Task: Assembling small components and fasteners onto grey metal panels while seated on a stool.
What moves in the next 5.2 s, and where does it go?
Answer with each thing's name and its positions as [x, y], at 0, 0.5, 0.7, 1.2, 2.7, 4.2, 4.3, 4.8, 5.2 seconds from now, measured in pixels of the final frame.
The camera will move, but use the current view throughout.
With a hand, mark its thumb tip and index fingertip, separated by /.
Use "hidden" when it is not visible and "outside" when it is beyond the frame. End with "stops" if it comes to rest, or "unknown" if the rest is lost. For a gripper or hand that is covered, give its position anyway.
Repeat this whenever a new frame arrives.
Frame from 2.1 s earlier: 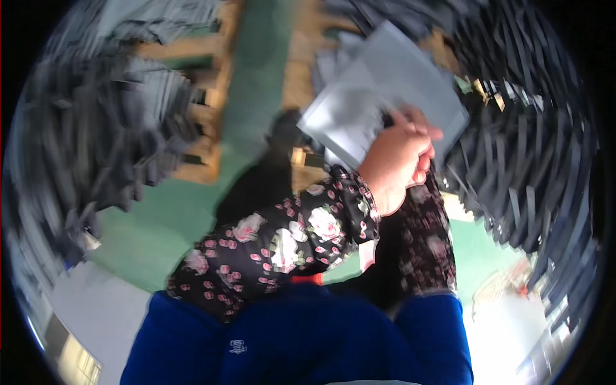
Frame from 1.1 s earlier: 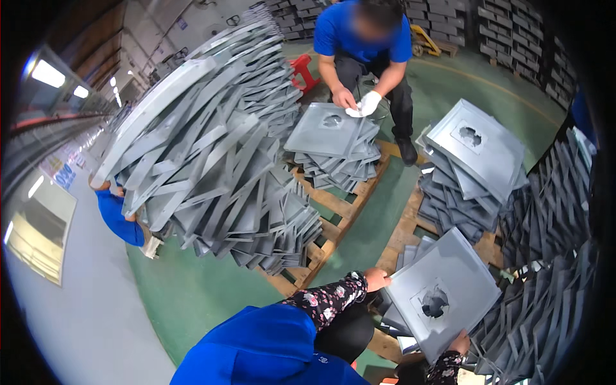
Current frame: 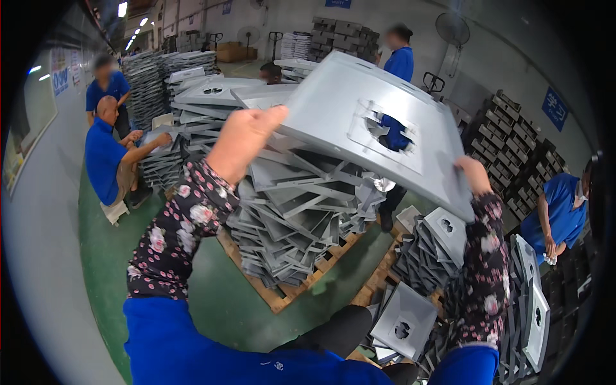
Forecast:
grey metal panel with round cutout: [380, 125] [303, 97] [306, 102] [312, 104] hidden [293, 107] [293, 107] hidden hidden
left hand: [285, 110]/[278, 131] [225, 94]/[228, 111] [228, 95]/[230, 113] [240, 90]/[241, 108] [308, 267]/[311, 271] [370, 367]/[368, 370] [369, 369]/[368, 370] [377, 354]/[379, 360] [414, 351]/[410, 357]
right hand: [456, 165]/[454, 167] [373, 119]/[374, 118] [373, 123]/[374, 121] [379, 120]/[386, 122] [396, 341]/[395, 343] [366, 371]/[371, 376] [366, 372]/[371, 376] [380, 361]/[383, 359] [419, 348]/[419, 348]

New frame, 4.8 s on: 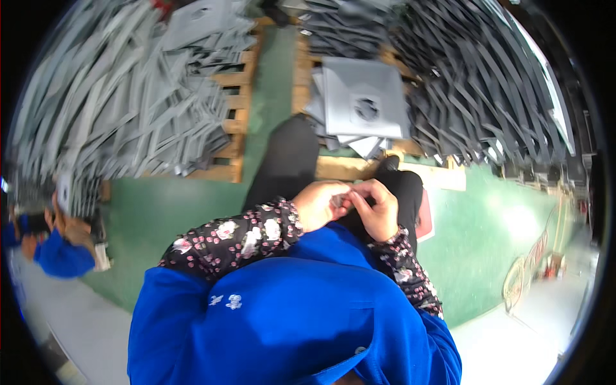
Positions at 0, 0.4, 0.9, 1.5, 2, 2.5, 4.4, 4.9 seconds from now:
left hand: [345, 186]/[353, 192] [400, 152]/[400, 163] [400, 130]/[405, 140] [400, 139]/[404, 149] [399, 138]/[403, 149] [380, 108]/[393, 116] unknown
right hand: [354, 194]/[357, 189] [406, 142]/[406, 141] [378, 130]/[379, 131] [375, 131]/[377, 131] [371, 130]/[374, 131] [390, 111]/[390, 114] [374, 120]/[374, 120] [374, 120]/[375, 119]

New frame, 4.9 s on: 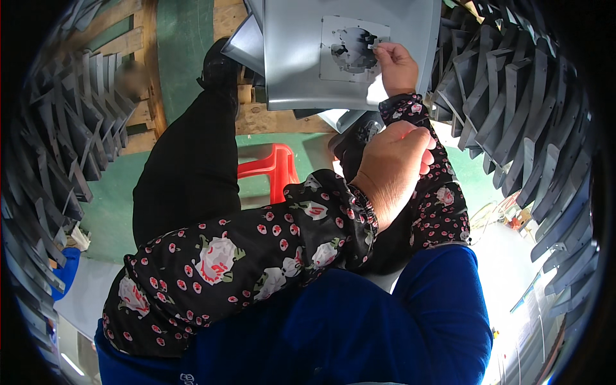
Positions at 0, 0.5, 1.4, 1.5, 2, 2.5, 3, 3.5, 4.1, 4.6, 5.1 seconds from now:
right hand: [378, 50]/[378, 48] [376, 50]/[378, 48] [408, 137]/[416, 122] [408, 140]/[413, 128] [401, 136]/[402, 123] [436, 89]/[433, 86] [386, 42]/[388, 42] [389, 43]/[390, 43] [381, 39]/[385, 42] [388, 40]/[394, 40] [403, 143]/[411, 131]

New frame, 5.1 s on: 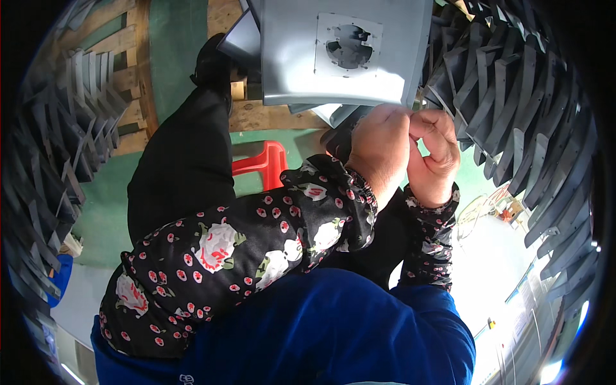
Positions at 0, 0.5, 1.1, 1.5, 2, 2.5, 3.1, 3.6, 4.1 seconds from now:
left hand: [400, 117]/[410, 119] [417, 122]/[426, 132] [417, 120]/[425, 132] [419, 122]/[425, 134] [421, 119]/[428, 131] [398, 95]/[411, 113] [413, 107]/[421, 123] [413, 112]/[420, 126] unknown
right hand: [399, 134]/[406, 123] [353, 72]/[354, 70] [343, 66]/[345, 64] [339, 66]/[343, 65] [334, 66]/[343, 64] [400, 126]/[404, 107] [401, 58]/[394, 57] [348, 39]/[345, 39] [348, 42]/[347, 40]

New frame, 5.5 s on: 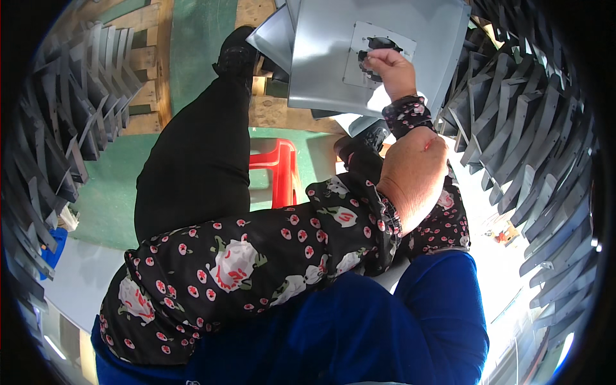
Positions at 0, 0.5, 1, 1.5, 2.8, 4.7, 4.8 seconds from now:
right hand: [372, 57]/[370, 52] [448, 85]/[444, 76] [453, 100]/[449, 85] [381, 55]/[380, 51] [371, 53]/[374, 50] [446, 133]/[446, 123] [442, 138]/[444, 130]

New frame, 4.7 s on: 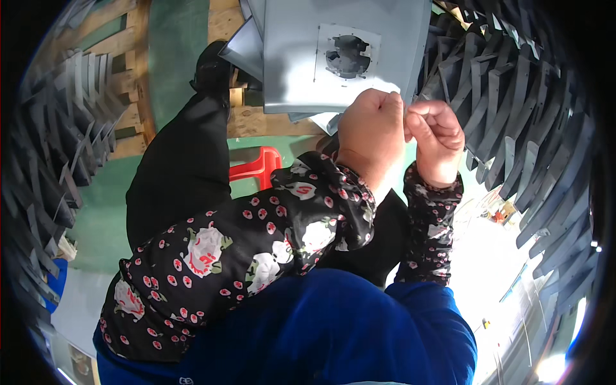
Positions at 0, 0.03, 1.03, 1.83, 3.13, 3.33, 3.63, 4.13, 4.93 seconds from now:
left hand: [398, 96]/[404, 111] [396, 97]/[403, 112] [393, 116]/[409, 108] [396, 116]/[412, 113] [395, 118]/[411, 116] [397, 119]/[411, 116] [401, 119]/[414, 117] stops
right hand: [416, 117]/[414, 108] [412, 122]/[413, 114] [373, 59]/[371, 58] [340, 43]/[344, 41] [333, 41]/[337, 42] [338, 43]/[340, 43] [341, 44]/[342, 39] [342, 46]/[344, 42] [338, 45]/[340, 43]

